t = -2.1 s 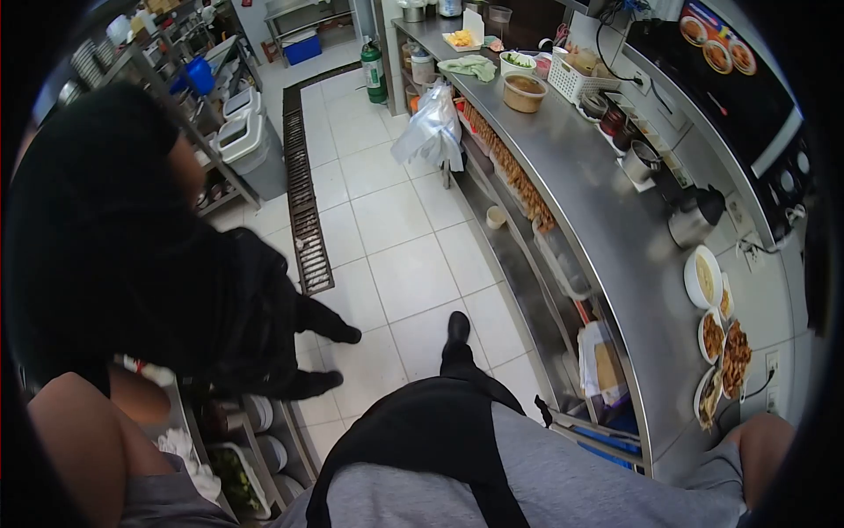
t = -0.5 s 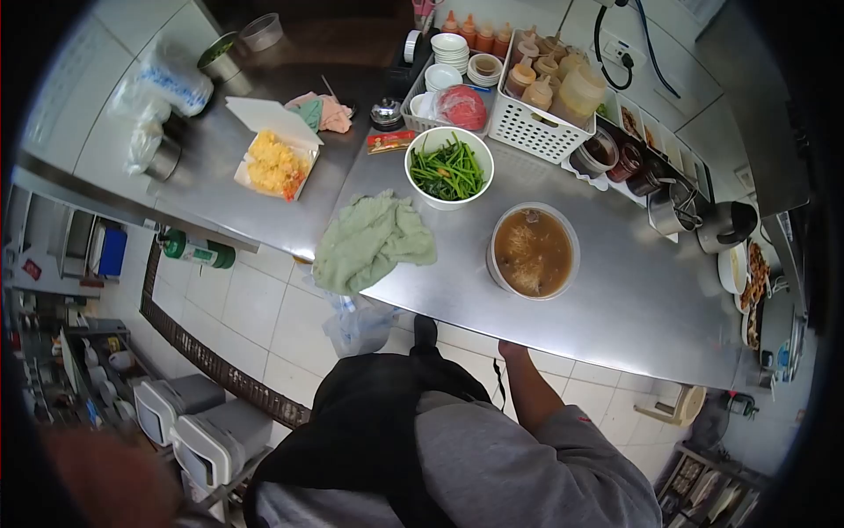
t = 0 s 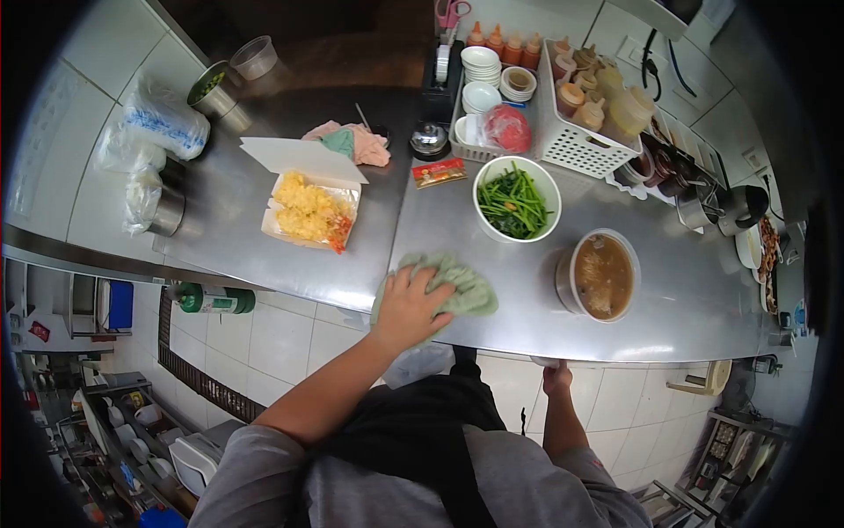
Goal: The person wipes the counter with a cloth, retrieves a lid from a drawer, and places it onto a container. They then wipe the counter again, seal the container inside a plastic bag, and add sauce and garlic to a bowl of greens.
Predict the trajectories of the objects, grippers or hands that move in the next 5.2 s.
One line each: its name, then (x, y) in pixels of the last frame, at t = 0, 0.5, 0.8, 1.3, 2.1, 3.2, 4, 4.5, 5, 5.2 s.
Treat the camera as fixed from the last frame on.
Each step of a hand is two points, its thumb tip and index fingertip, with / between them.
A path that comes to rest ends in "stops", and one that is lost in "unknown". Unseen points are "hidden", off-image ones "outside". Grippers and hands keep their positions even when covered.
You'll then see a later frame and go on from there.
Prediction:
light green cloth: (442, 286) (250, 251) (257, 256) stops
white plastic basket of lids: (546, 360) (560, 364) (562, 362) (571, 362) (569, 363) (571, 379) stops
black-handled pliers: hidden (577, 369) (577, 369) (577, 369) (577, 369) (577, 369) (577, 369) (607, 417) (656, 446) (656, 446)
left hand: (443, 314)/(447, 285) (244, 247)/(239, 237) (263, 262)/(240, 243) (378, 373)/(384, 361) (450, 402)/(459, 394) (571, 394)/(580, 385) (553, 406)/(554, 400) (574, 417)/(584, 412) (570, 376)/(578, 365) (558, 348)/(550, 330)
right hand: (563, 350)/(558, 348) (549, 370)/(550, 377) (551, 385)/(560, 388) (562, 347)/(569, 342) (615, 360)/(627, 355) (572, 418)/(568, 417) stops

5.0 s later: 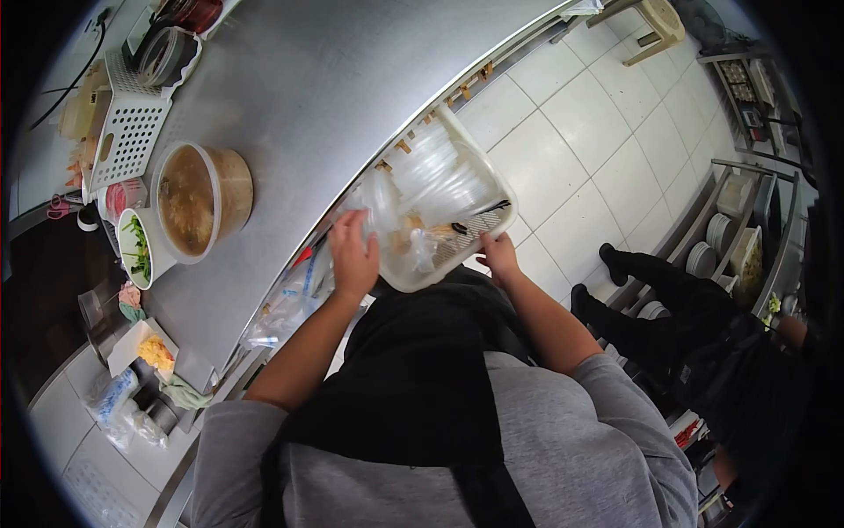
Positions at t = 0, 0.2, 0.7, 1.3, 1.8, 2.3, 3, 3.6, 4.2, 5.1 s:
white plastic basket of lids: (430, 198) (431, 200) (441, 197) (446, 202) (447, 205) (445, 205) (438, 205) (415, 173) (410, 180) (410, 180)
left hand: (375, 230)/(369, 210) (348, 213)/(329, 205) (367, 198)/(360, 197) (360, 169)/(344, 169) (362, 180)/(353, 167) (403, 220)/(385, 183) (453, 228)/(470, 209) (401, 192)/(409, 164) (395, 194)/(403, 163) (375, 206)/(376, 186)
right hand: (480, 229)/(481, 231) (489, 232)/(490, 233) (491, 233)/(496, 235) (501, 247)/(502, 249) (502, 248)/(501, 250) (502, 248)/(503, 248) (483, 232)/(483, 227) (446, 174)/(467, 160) (410, 159)/(407, 163) (432, 188)/(442, 187)

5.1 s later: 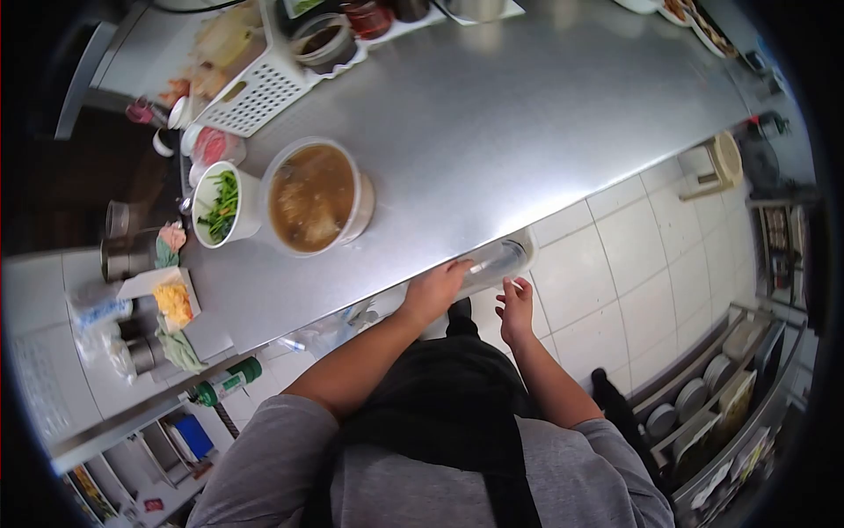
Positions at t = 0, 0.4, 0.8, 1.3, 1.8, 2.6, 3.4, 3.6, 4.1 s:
white plastic basket of lids: (491, 261) (469, 273) hidden hidden hidden hidden hidden hidden hidden
clear round plastic lid: (485, 268) (444, 326) (275, 307) (248, 289) stops
white takeout box of tempura: (169, 300) (169, 300) (169, 300) (169, 300) (175, 299) (321, 363) (550, 141) (507, 145) (517, 146)
left hand: (458, 275)/(467, 259) (414, 349)/(427, 333) (268, 354)/(261, 338) (170, 343)/(152, 336) (154, 324)/(154, 320) (226, 372)/(233, 349) (257, 359)/(262, 328) (213, 361)/(211, 345) (164, 351)/(152, 343)
right hand: (504, 276)/(509, 276) (494, 258)/(512, 261) (484, 220)/(483, 223) (296, 347)/(302, 347) (180, 283)/(188, 280) (350, 399)/(353, 376) (579, 176)/(579, 187) (505, 101)/(523, 113) (163, 340)/(163, 335)

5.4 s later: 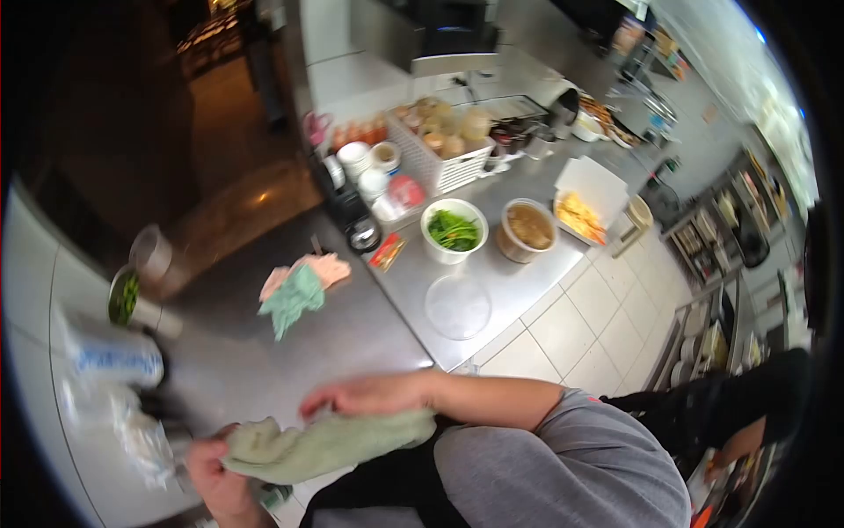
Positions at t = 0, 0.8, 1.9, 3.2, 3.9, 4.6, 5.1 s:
light green cloth: (323, 446) (614, 375) (680, 244) (647, 155) (657, 149) stops
steel pot with white rice paddles: hidden (661, 138) (661, 138) (661, 138) (665, 136) (680, 139) (662, 133)
left hand: (239, 457)/(217, 437) (625, 370)/(622, 353) (675, 206)/(674, 209) (658, 160)/(655, 151) (658, 143)/(654, 135) (658, 139)/(654, 133) (669, 163)/(669, 159)
right hand: (338, 402)/(309, 410) (665, 359)/(659, 361) (702, 263)/(691, 260) (673, 169)/(670, 171) (671, 142)/(669, 142) (685, 146)/(684, 147) (668, 139)/(667, 141)

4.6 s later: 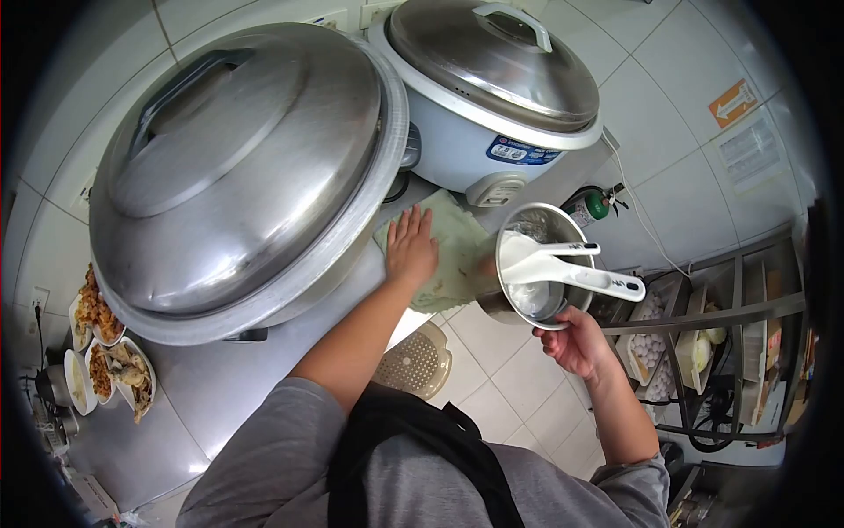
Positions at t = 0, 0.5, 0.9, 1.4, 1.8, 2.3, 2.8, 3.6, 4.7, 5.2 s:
light green cloth: (446, 251) (422, 288) (422, 288) (422, 288) hidden hidden hidden hidden hidden hidden
steel pot with white rice paddles: (538, 267) (440, 226) (442, 234) (442, 234) hidden hidden hidden hidden hidden hidden
left hand: (437, 237)/(426, 207) (393, 394)/(405, 375) (295, 494)/(297, 485) outside outside unknown
right hand: (558, 309)/(542, 316) (466, 258)/(452, 271) (432, 338)/(448, 318) (303, 465)/(298, 453) (186, 522)/(183, 517) unknown

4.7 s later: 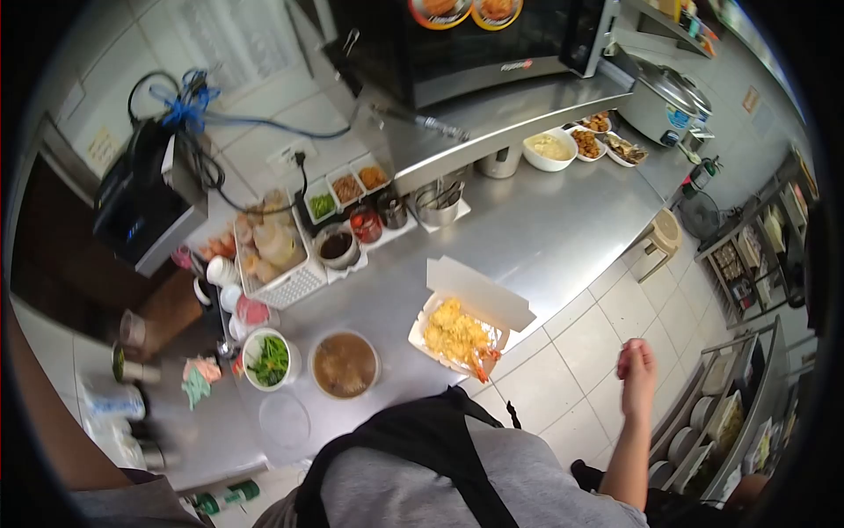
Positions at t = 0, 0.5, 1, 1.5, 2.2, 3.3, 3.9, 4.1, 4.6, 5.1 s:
metal tongs: hidden hidden hidden hidden (437, 188) (443, 350) (368, 354) stops
right hand: (635, 337)/(625, 346) (466, 385)/(468, 388) (386, 421)/(393, 422) (367, 436)/(371, 437) (454, 192)/(443, 173) (437, 320)/(426, 311) (376, 367)/(383, 358) (376, 365)/(383, 356) stops

